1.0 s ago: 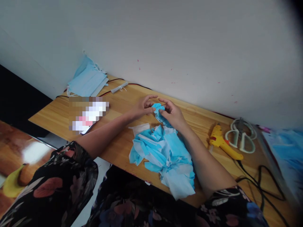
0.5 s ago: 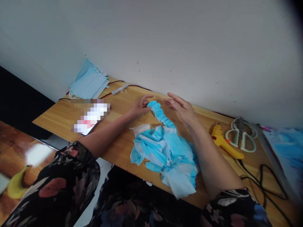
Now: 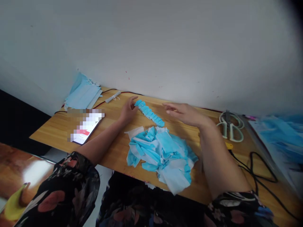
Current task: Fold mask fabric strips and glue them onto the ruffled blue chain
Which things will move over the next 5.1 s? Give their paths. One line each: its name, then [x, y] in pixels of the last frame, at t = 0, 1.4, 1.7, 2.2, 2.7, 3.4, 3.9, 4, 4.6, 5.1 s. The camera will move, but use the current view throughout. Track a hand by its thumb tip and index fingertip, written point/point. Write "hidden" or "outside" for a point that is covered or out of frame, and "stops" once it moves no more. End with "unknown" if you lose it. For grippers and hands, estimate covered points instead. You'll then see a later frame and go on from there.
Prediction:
ruffled blue fabric chain: [149, 113] [161, 104] [157, 101] stops
small blue and white mask fabric piece: hidden hidden hidden hidden hidden [175, 136] [188, 130] [186, 132] [182, 118] [184, 117]
left hand: [138, 107]/[137, 97] [160, 106]/[159, 104] [166, 112]/[166, 109] [172, 153]/[174, 151] [172, 199]/[176, 189] [171, 192]/[173, 182] [182, 172]/[183, 166] [181, 145]/[179, 143] [181, 118]/[173, 120] [183, 118]/[173, 121]
right hand: [167, 113]/[162, 106] [226, 139]/[222, 131] [222, 139]/[217, 136] [208, 145]/[202, 146] [170, 152]/[161, 143] [169, 136]/[169, 135] [189, 121]/[188, 122] [188, 121]/[187, 122] [199, 116]/[188, 109] [184, 123]/[181, 117]

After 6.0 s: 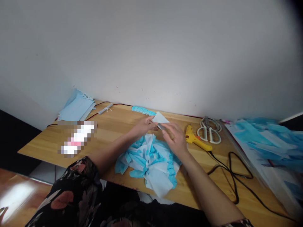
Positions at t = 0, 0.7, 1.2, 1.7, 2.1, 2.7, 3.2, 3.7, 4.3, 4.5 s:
small blue and white mask fabric piece: [160, 119] [165, 128] [164, 129] [162, 131] [162, 125] [161, 122] [159, 118] [161, 121] stops
left hand: [162, 125]/[163, 121] [160, 121]/[163, 123] [160, 127]/[159, 128] [161, 123]/[160, 128] [160, 122]/[156, 124] [160, 125]/[160, 122] stops
right hand: [164, 130]/[161, 124] [167, 127]/[167, 126] [167, 127]/[166, 128] [166, 128]/[165, 129] [164, 129]/[165, 121] [169, 126]/[169, 118] [168, 128]/[167, 120] [166, 128]/[164, 127] [166, 127]/[167, 128] [166, 127]/[168, 127]

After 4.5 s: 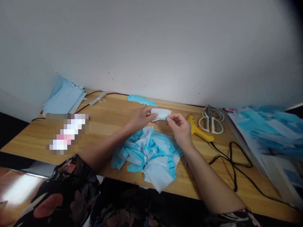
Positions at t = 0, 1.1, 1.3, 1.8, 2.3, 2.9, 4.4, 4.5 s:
left hand: [159, 114]/[160, 111] [159, 114]/[157, 96] [159, 112]/[160, 103] [161, 115]/[162, 118] [162, 117]/[162, 120] [159, 113]/[158, 118] [160, 118]/[160, 123] [160, 118]/[160, 123]
right hand: [167, 118]/[168, 118] [163, 120]/[163, 117] [164, 120]/[167, 117] [164, 120]/[166, 115] [164, 120]/[165, 113] [164, 120]/[165, 112] [164, 120]/[165, 118] [164, 120]/[166, 113]

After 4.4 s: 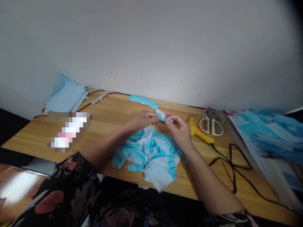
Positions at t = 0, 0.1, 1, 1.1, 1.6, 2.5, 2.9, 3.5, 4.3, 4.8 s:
small blue and white mask fabric piece: [162, 115] [163, 115] [162, 115] [161, 113] [158, 110] [157, 107] [156, 105] [156, 106] [154, 107] [156, 109]
yellow hot glue gun: [196, 131] [196, 131] [196, 131] [196, 131] [196, 131] [191, 127] [199, 118] [186, 116] [188, 118] [183, 119]
left hand: [162, 119]/[162, 123] [162, 119]/[161, 123] [162, 114]/[160, 120] [160, 112]/[158, 118] [157, 108]/[156, 113] [154, 105]/[155, 109] [153, 104]/[155, 109] [153, 105]/[156, 109] [152, 103]/[153, 107] [154, 105]/[155, 108]
right hand: [166, 121]/[166, 118] [166, 121]/[168, 114] [165, 121]/[168, 111] [166, 121]/[168, 111] [171, 118]/[171, 109] [198, 135]/[189, 123] [199, 126]/[201, 109] [190, 117]/[180, 120] [185, 122]/[190, 107] [181, 119]/[176, 107]

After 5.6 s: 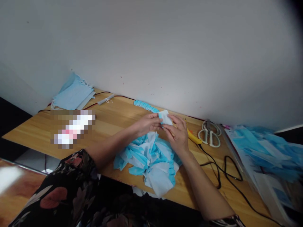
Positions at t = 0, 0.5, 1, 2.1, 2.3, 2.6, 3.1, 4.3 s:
small blue and white mask fabric piece: [165, 118] [165, 117] [165, 119] [169, 123] [167, 126] [166, 127] [165, 128] [162, 127]
left hand: [165, 120]/[166, 119] [167, 121]/[168, 119] [166, 123]/[169, 119] [166, 123]/[164, 127] [166, 125]/[163, 130] [167, 124]/[162, 131] [168, 122]/[163, 130] [166, 122]/[165, 125]
right hand: [166, 127]/[161, 127] [168, 126]/[166, 125] [168, 125]/[169, 122] [167, 125]/[167, 124] [169, 124]/[169, 122] [171, 126]/[169, 124] [170, 128]/[166, 125] [165, 126]/[164, 130]

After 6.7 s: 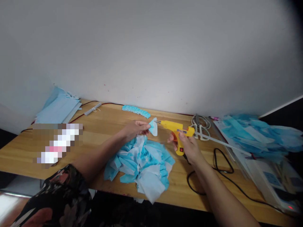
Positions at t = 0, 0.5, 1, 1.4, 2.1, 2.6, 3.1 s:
small blue and white mask fabric piece: [153, 127] [154, 128] [152, 125] [150, 122] [150, 122] [147, 118] [149, 119]
yellow hot glue gun: [178, 131] [178, 131] [176, 132] [175, 132] [172, 134] [171, 136] [180, 130]
left hand: [152, 126]/[150, 131] [153, 127]/[151, 132] [151, 125]/[150, 129] [149, 122]/[148, 126] [149, 121]/[148, 126] [146, 117]/[146, 122] [147, 118]/[147, 123]
right hand: [179, 132]/[171, 138] [177, 132]/[171, 139] [176, 133]/[170, 138] [174, 134]/[167, 136] [171, 136]/[169, 145] [170, 141]/[164, 140] [181, 135]/[180, 122]

